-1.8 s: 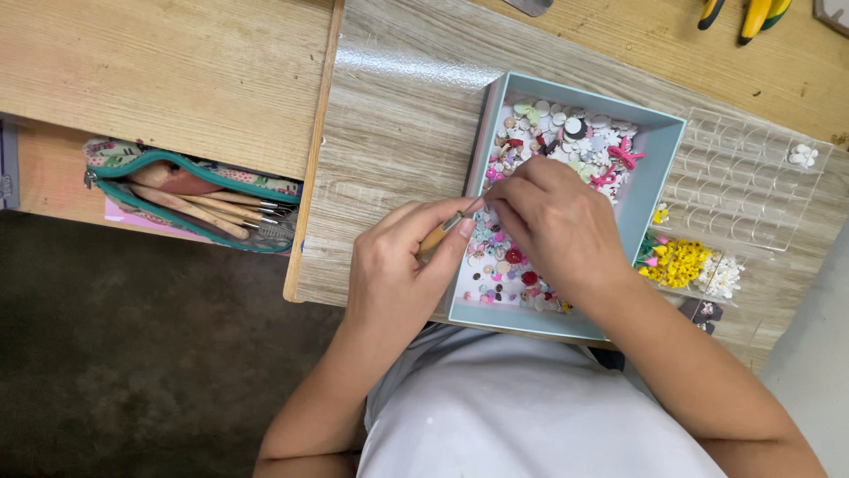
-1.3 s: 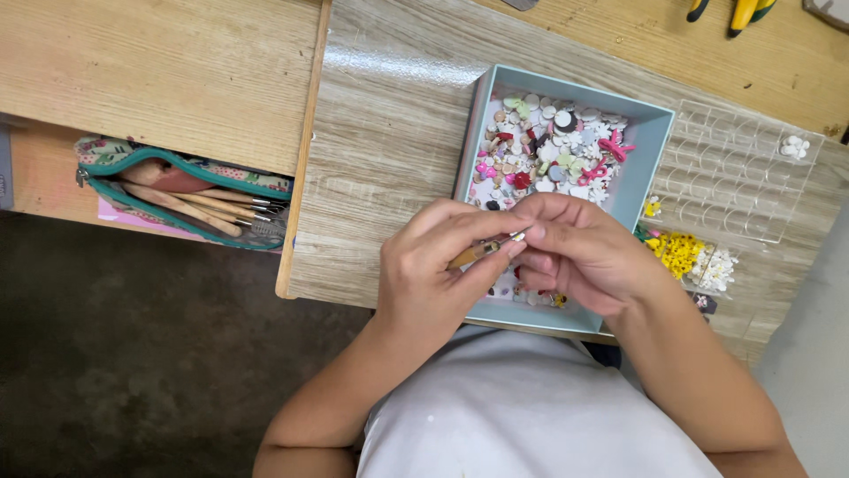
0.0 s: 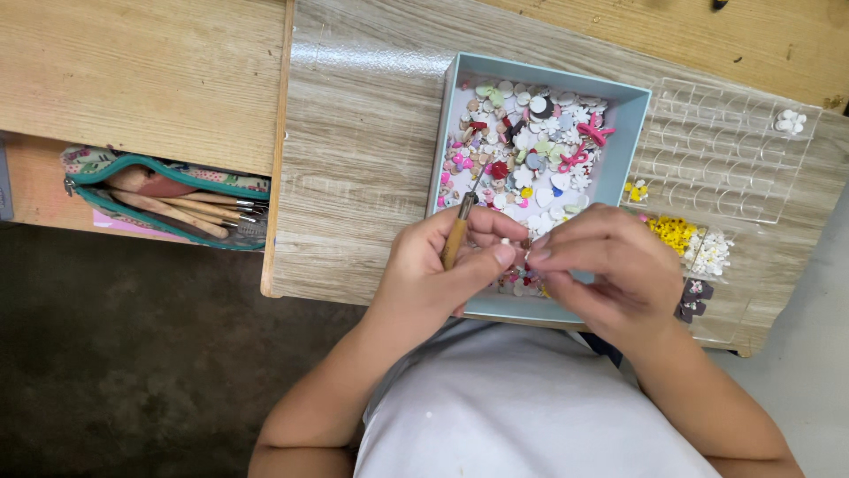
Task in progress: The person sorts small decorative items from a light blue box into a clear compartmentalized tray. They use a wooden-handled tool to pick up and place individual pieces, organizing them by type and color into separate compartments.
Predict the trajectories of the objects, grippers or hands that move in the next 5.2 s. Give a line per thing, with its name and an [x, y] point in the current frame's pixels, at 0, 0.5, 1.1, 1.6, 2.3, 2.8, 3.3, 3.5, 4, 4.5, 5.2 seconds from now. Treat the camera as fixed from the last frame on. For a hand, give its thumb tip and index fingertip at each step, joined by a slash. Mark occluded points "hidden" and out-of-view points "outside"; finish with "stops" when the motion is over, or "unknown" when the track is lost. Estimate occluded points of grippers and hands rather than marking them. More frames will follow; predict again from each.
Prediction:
wooden-handled dotting tool: [455, 239] [433, 262] [373, 246] [380, 254] [419, 273] [395, 267] [392, 267] [407, 269] [418, 268] [356, 262] [364, 262]
small white daisy charm: [505, 243] [478, 256] [411, 231] [417, 237] [453, 258] [426, 256] [422, 257] [437, 255] [451, 260] [389, 248] [395, 249]
small white daisy charm: [528, 254] [494, 259] [421, 230] [425, 236] [462, 258] [434, 259] [431, 260] [445, 254] [461, 259] [397, 248] [403, 248]
small white daisy charm: hidden hidden hidden [481, 184] [539, 239] [440, 256] [438, 258] [452, 247] [467, 253] [403, 240] [408, 241]
small white daisy charm: hidden hidden hidden hidden hidden [500, 203] [499, 205] [528, 231] [520, 263] [376, 271] [381, 271]
left hand: [506, 254]/[514, 237] [453, 207]/[524, 209] [376, 196]/[436, 160] [383, 203]/[443, 170] [427, 220]/[492, 198] [397, 218]/[445, 202] [396, 217]/[443, 201] [404, 215]/[461, 193] [423, 215]/[481, 196] [350, 211]/[388, 193] [359, 210]/[398, 196]
right hand: [531, 264]/[536, 262] [519, 285]/[507, 273] [495, 196]/[486, 185] [495, 189]/[492, 181] [533, 236]/[526, 241] [513, 203]/[508, 199] [498, 191]/[495, 188] [532, 225]/[523, 232] [528, 251]/[518, 254] [471, 211]/[463, 203] [472, 209]/[472, 201]

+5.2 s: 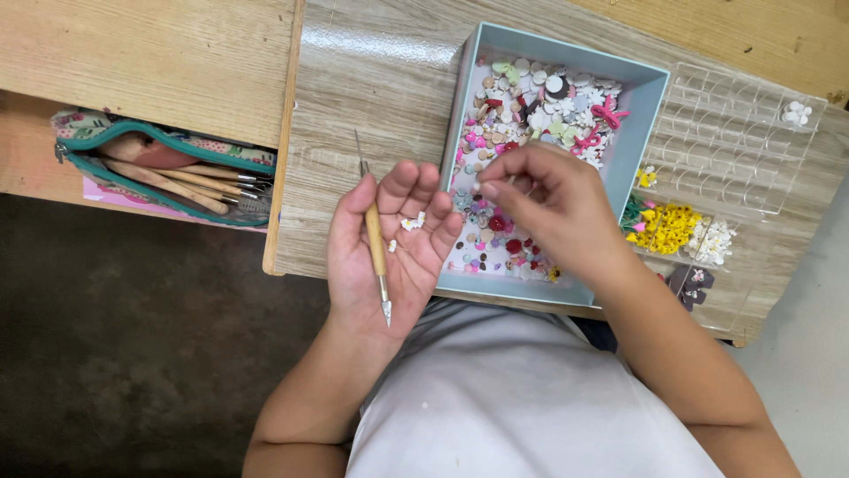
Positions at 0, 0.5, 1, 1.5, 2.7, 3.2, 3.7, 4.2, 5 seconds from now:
wooden-handled dotting tool: [375, 236] [411, 240] [434, 244] [548, 252] [720, 283] [685, 260] [624, 264] [513, 261] [433, 245]
small white daisy charm: [407, 224] [443, 231] [466, 236] [587, 249] [755, 286] hidden hidden hidden hidden
small white daisy charm: [415, 223] [451, 230] [474, 235] [598, 246] [761, 289] hidden hidden hidden hidden
small white daisy charm: [421, 216] [458, 225] [481, 229] [606, 240] [768, 291] hidden hidden hidden hidden
small white daisy charm: [393, 246] [426, 251] [448, 254] [566, 265] [754, 281] hidden hidden hidden hidden
small white daisy charm: [478, 189] [535, 184] [549, 209] [626, 243] hidden hidden hidden hidden hidden
left hand: [372, 183]/[413, 169] [413, 186]/[467, 174] [444, 187]/[502, 179] [568, 200]/[635, 167] [763, 240]/[796, 219] [713, 208]/[747, 187] [630, 214]/[671, 181] [502, 215]/[559, 234] [422, 205]/[471, 213]
right hand: [485, 187]/[484, 179] [543, 181]/[521, 140] [599, 200]/[535, 189] [609, 265]/[629, 222] [735, 281]/[748, 274] [777, 263]/[787, 253] [793, 255]/[801, 236] [722, 224]/[711, 212] [541, 186]/[546, 179]

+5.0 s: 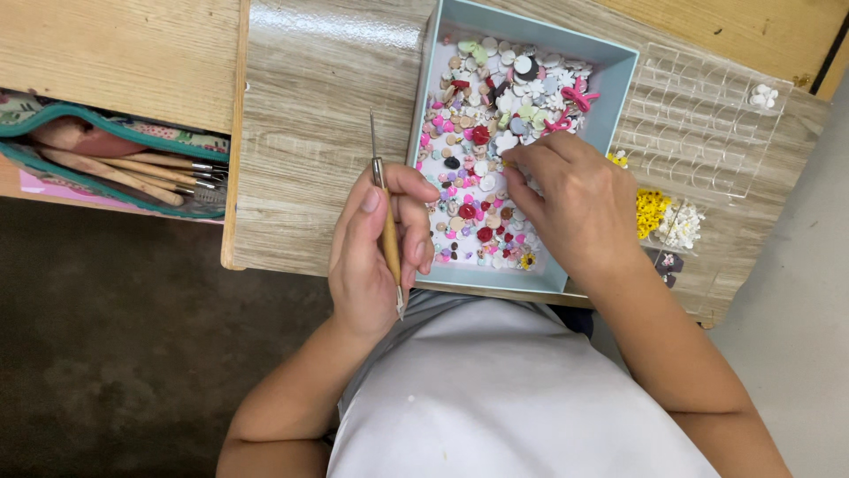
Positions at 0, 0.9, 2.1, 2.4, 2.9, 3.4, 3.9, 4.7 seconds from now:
wooden-handled dotting tool: [389, 232] [390, 233] [392, 227] [474, 243] [486, 247] [486, 256] [346, 218] [361, 188]
small white daisy charm: hidden [579, 203] hidden hidden [539, 232] hidden hidden hidden
left hand: [375, 189]/[430, 198] [372, 192]/[427, 192] [402, 201]/[431, 197] [525, 228]/[521, 188] [531, 234]/[553, 220] [532, 244]/[553, 216] [377, 190]/[400, 167] [395, 160]/[417, 143]
right hand: [509, 169]/[514, 162] [579, 190]/[569, 193] [509, 165]/[513, 164] [540, 216]/[543, 214] [546, 238]/[572, 235] [539, 249]/[549, 233] [494, 177]/[484, 176] [464, 111]/[463, 107]

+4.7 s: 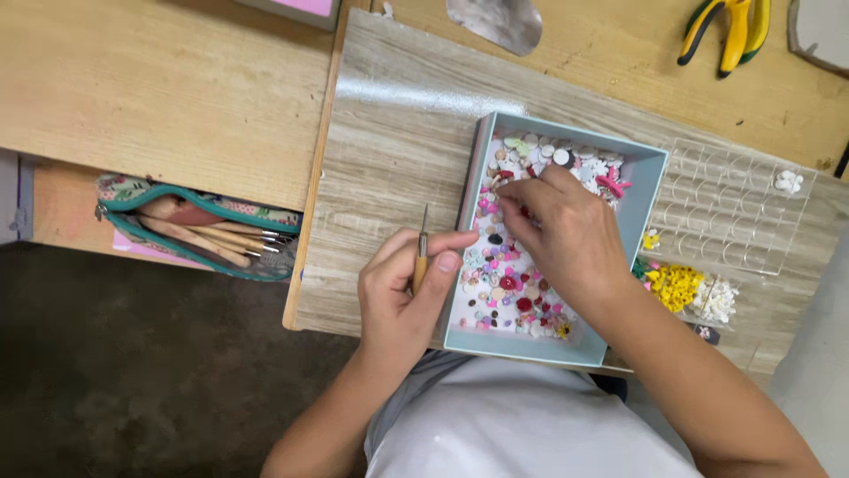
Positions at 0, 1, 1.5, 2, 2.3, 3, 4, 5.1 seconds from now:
wooden-handled dotting tool: [419, 275] [499, 259] [504, 280] [473, 285] [439, 265] [429, 253] [491, 309] [419, 267]
small white daisy charm: hidden [543, 239] [549, 265] [506, 283] [481, 253] [483, 241] hidden hidden
left hand: [450, 252]/[469, 237] [545, 251]/[539, 220] [545, 272]/[541, 252] [523, 288]/[509, 274] [489, 264]/[486, 242] [464, 247]/[482, 230] [523, 303]/[533, 275] [461, 249]/[462, 225]
right hand: [505, 199]/[504, 195] [547, 244]/[525, 243] [554, 261]/[527, 258] [541, 270]/[533, 253] [525, 221]/[518, 211] [520, 225]/[500, 226] [508, 254]/[499, 266] [478, 213]/[480, 197]

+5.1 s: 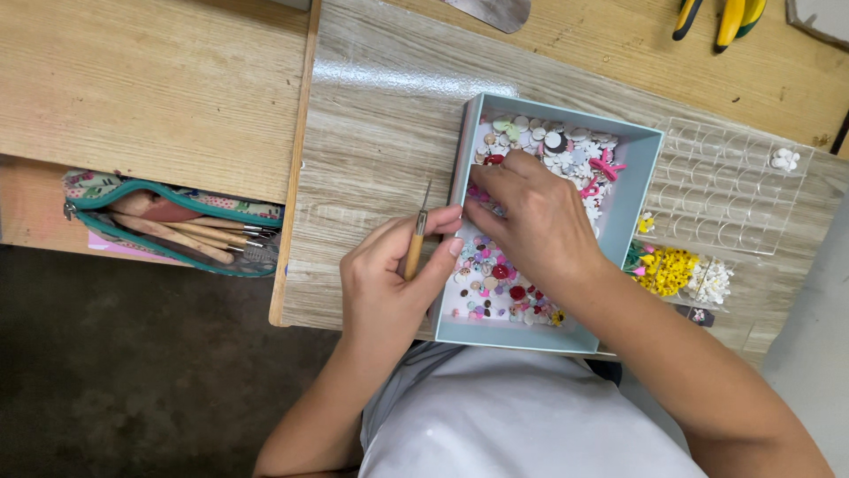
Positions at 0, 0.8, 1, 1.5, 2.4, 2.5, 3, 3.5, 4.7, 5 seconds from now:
wooden-handled dotting tool: [413, 256] [430, 270] [450, 283] [514, 305] [591, 330] [594, 332] [618, 360] [627, 359] [639, 336] [623, 329]
white double daisy charm: hidden [516, 238] [566, 253] [601, 275] [627, 301] [630, 304] [656, 344] [682, 344] hidden hidden
left hand: [455, 236]/[456, 211] [478, 248]/[482, 225] [500, 260]/[506, 241] [562, 286]/[573, 271] [645, 326]/[640, 311] [648, 329]/[642, 314] [675, 365]/[674, 337] [675, 355]/[675, 339] [675, 327]/[671, 322] [658, 314]/[653, 315]
right hand: [472, 198]/[474, 181] [529, 231]/[520, 245] [568, 249]/[557, 260] [606, 269]/[597, 283] [630, 303]/[587, 304] [635, 306]/[589, 308] [659, 332]/[643, 336] [685, 334]/[671, 341] [788, 314]/[775, 285] [792, 319]/[780, 278]

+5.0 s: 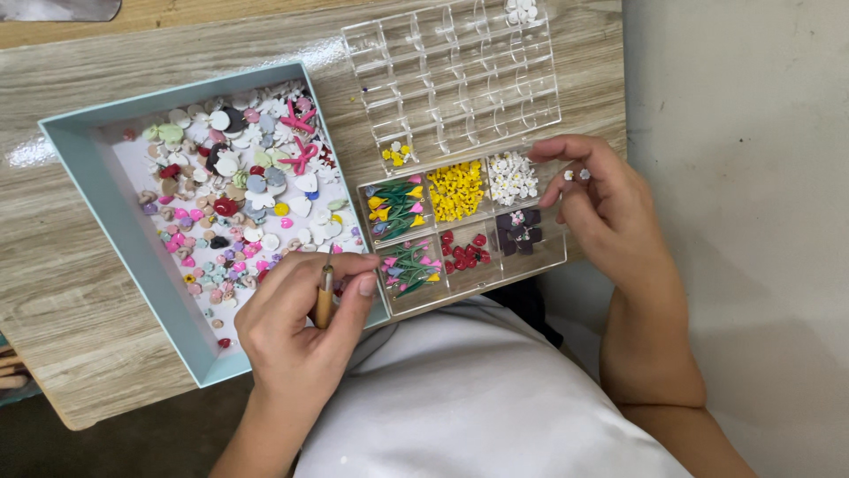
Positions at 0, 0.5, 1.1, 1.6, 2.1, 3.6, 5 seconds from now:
wooden-handled dotting tool: [324, 307] [227, 327] [100, 374] [117, 346] [108, 343] [95, 356] [85, 321]
left hand: [363, 271]/[366, 271] [260, 284]/[271, 282] [118, 329]/[138, 318] [128, 314]/[154, 295] [129, 308]/[144, 293] [105, 322]/[134, 306] [61, 308]/[142, 281]
right hand: [572, 190]/[541, 153] [552, 182]/[530, 154] [547, 196]/[485, 178] [247, 232]/[244, 224] [214, 212]/[215, 209] [350, 255]/[323, 255] [277, 323]/[272, 305]

